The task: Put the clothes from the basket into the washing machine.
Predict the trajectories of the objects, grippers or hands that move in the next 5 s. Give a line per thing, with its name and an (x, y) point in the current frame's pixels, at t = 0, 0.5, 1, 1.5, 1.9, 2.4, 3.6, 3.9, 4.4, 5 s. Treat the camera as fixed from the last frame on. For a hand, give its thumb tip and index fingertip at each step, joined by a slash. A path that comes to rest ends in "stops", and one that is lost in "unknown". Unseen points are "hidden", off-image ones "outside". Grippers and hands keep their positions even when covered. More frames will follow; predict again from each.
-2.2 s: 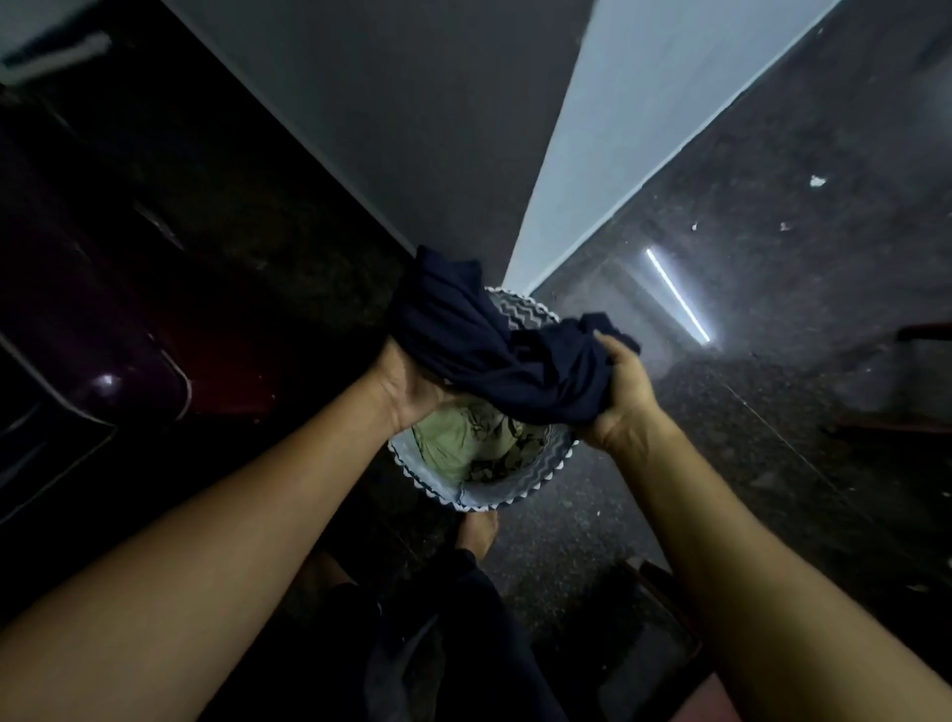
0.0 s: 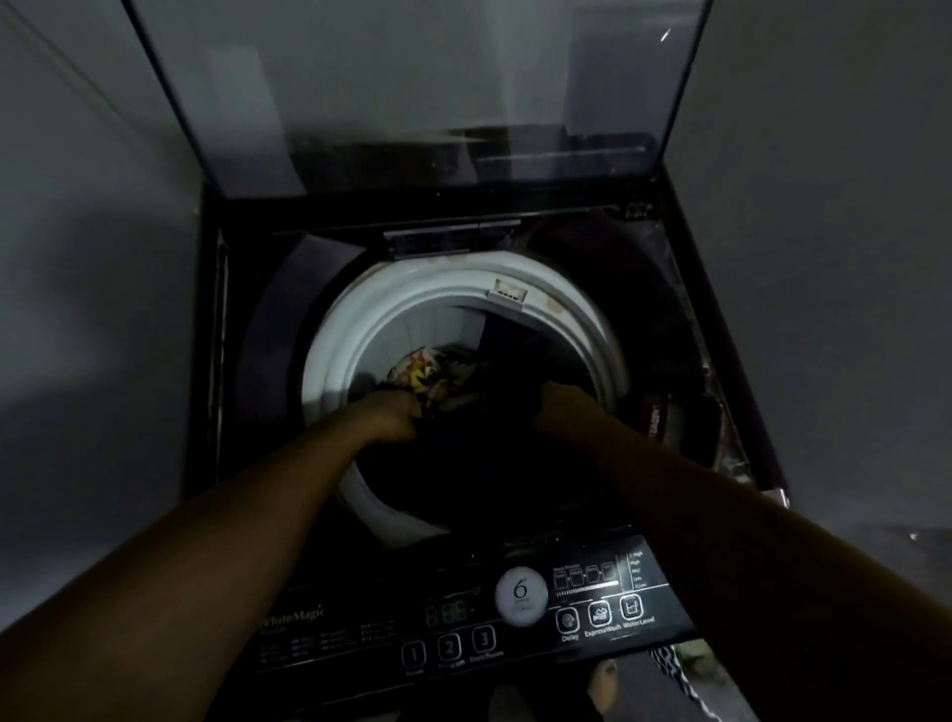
navy blue garment: (476, 451) (532, 434) (532, 434) hidden hidden hidden hidden hidden hidden hidden
khaki garment: hidden hidden (739, 555) (739, 555) (739, 555) (739, 555) (700, 549) (753, 577) (833, 644) (823, 663)
light green patterned sheet: (728, 638) (728, 638) (728, 638) (728, 638) (728, 638) (700, 601) (726, 642) (683, 638) stops
left hand: (416, 447)/(418, 427) (442, 410)/(454, 403) (704, 339)/(725, 324) (900, 533)/(911, 526) (779, 592)/(787, 588) (701, 600)/(673, 550) (734, 637)/(723, 625) (722, 605)/(694, 574) (829, 597)/(841, 601) (763, 604)/(773, 600)
right hand: (536, 416)/(542, 411) (532, 387)/(539, 367) (779, 322)/(778, 319) (934, 554)/(916, 544) (825, 620)/(826, 629) (702, 634)/(703, 610) (729, 574)/(723, 567) (800, 595)/(806, 606) (878, 641)/(861, 667) (882, 675)/(859, 652)

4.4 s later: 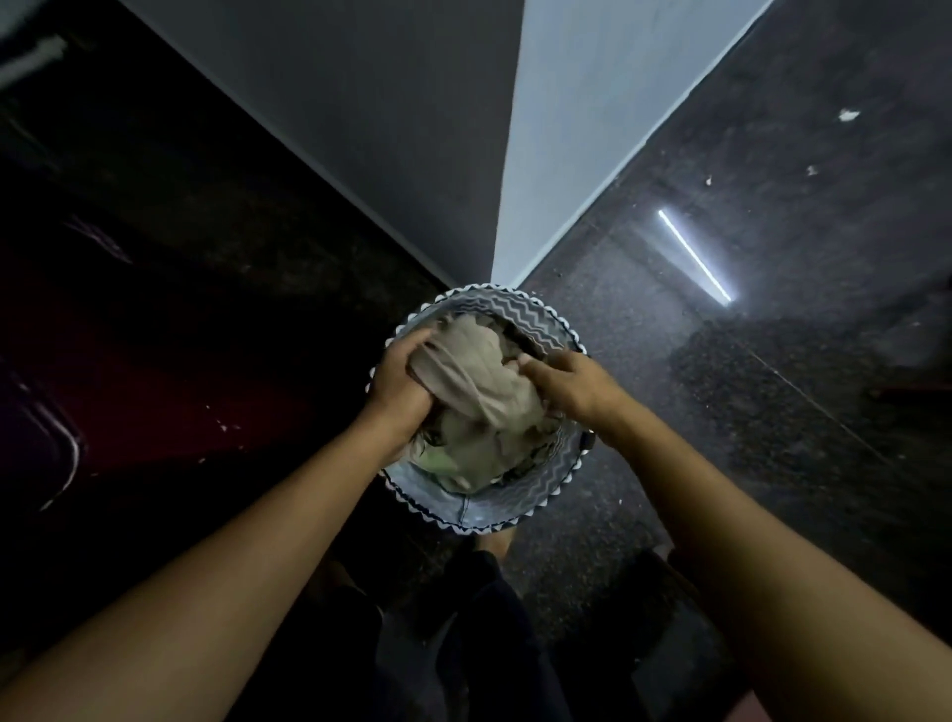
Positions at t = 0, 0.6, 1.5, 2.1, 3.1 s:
khaki garment: (479, 387) (492, 410) (498, 403) (524, 370) (712, 412)
left hand: (438, 343)/(457, 337) (408, 396)/(414, 385) (470, 368)/(470, 361) (401, 396)/(417, 399) unknown
right hand: (514, 350)/(527, 386) (536, 383)/(530, 370) (511, 417)/(549, 335) (550, 332)/(534, 321) unknown

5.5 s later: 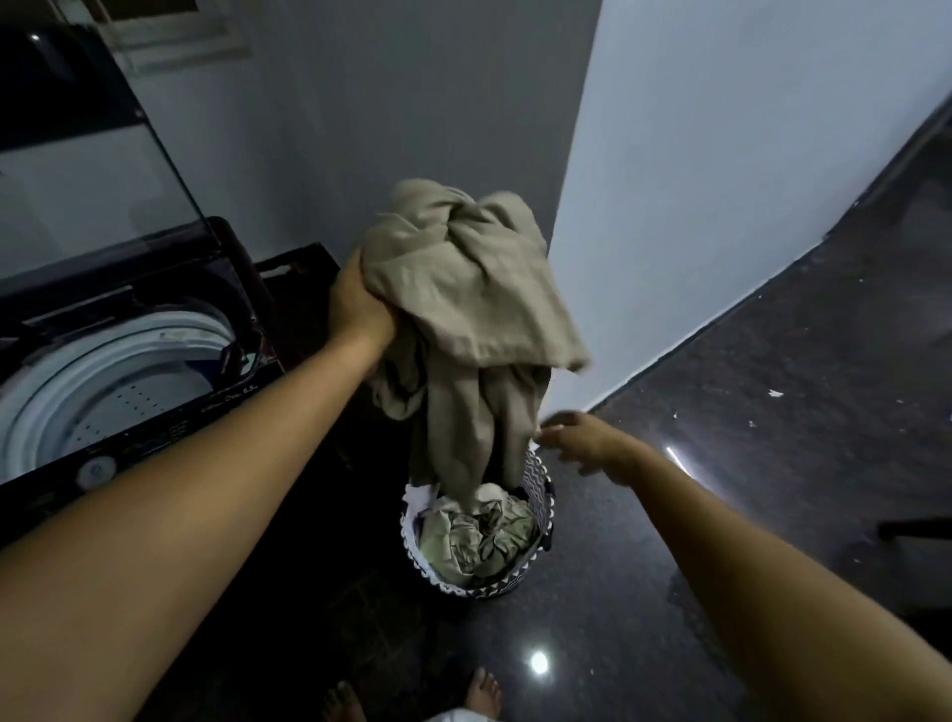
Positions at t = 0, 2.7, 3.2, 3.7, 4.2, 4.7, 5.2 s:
khaki garment: (464, 313) (170, 401) (165, 411) (160, 420) stops
left hand: (383, 252)/(391, 251) (136, 414)/(115, 410) unknown
right hand: (537, 430)/(538, 429) (195, 387)/(210, 381) unknown

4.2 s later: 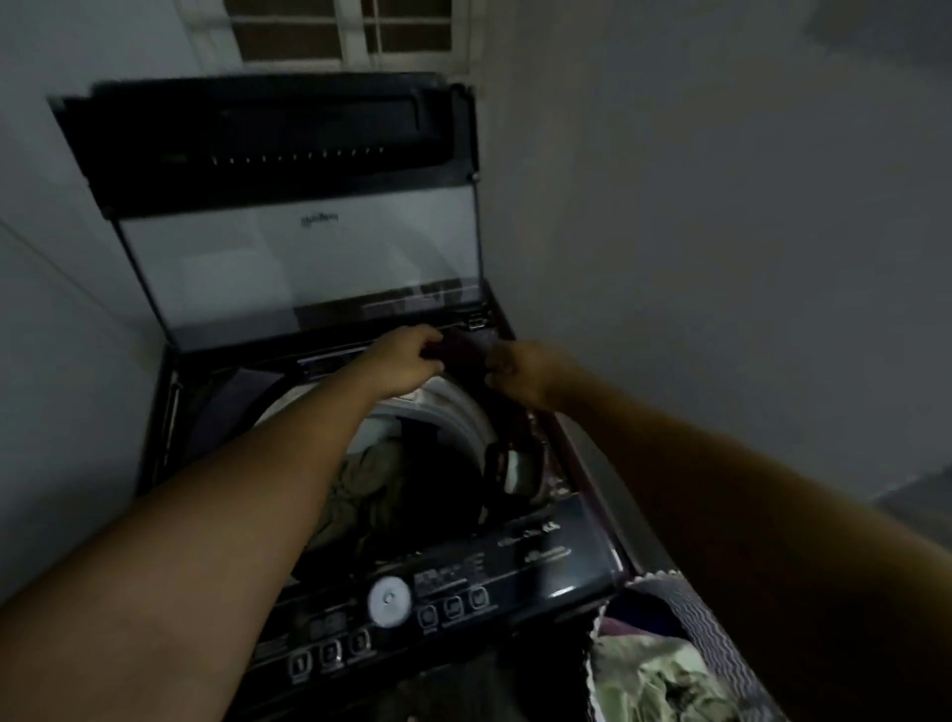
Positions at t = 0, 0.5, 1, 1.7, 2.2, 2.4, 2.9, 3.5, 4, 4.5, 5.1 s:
light green patterned sheet: (659, 682) (659, 682) (659, 682) (658, 697) (698, 660) (698, 674) (707, 682) (755, 672) (749, 662) (882, 611) (759, 383)
left hand: (441, 371)/(438, 342) (728, 485)/(720, 451) (708, 631)/(701, 606) (663, 689)/(646, 671) (681, 615)/(656, 617) (659, 616)/(657, 623) (726, 617)/(713, 609) outside/(684, 626) (709, 607)/(723, 616) (812, 495)/(838, 507) (561, 189)/(625, 180)
right hand: (492, 381)/(493, 370) (763, 509)/(758, 495) (753, 651)/(752, 639) (695, 686)/(681, 676) (745, 631)/(749, 645) (750, 642)/(753, 650) (715, 701)/(714, 621) (810, 656)/(773, 644) (785, 704)/(801, 678) (921, 660)/(901, 616) (788, 351)/(792, 269)

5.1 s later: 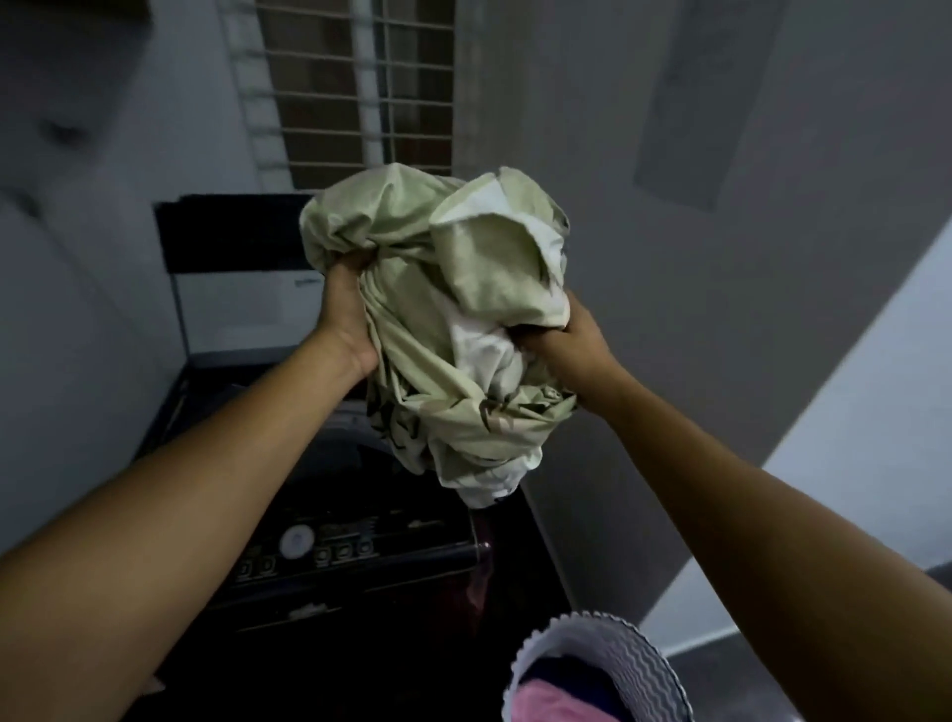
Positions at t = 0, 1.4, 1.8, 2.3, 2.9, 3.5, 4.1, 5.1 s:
light green patterned sheet: (454, 327) (304, 466) (309, 469) (316, 472) (324, 475) (324, 475) hidden hidden
pink cloth: (558, 704) (558, 704) (558, 704) (558, 704) (558, 704) (558, 704) (558, 704) outside
left hand: (371, 239)/(418, 241) (291, 461)/(293, 414) unknown
right hand: (516, 335)/(522, 292) (325, 486)/(338, 446) unknown

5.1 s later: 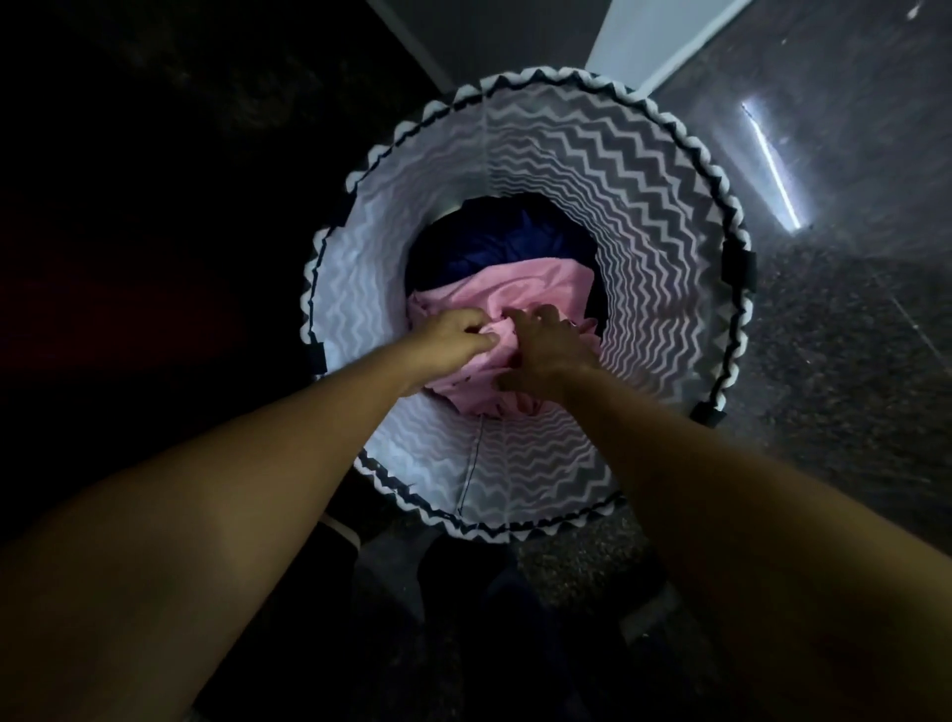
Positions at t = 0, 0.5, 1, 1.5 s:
pink cloth: (503, 327) (516, 336) (532, 325) (564, 269)
left hand: (496, 339)/(496, 344) (486, 355)/(459, 297) (458, 302)/(457, 272) (531, 305)/(554, 128)
right hand: (501, 375)/(508, 314) (570, 289)/(544, 289) (586, 302)/(614, 304) (559, 361)/(584, 268)

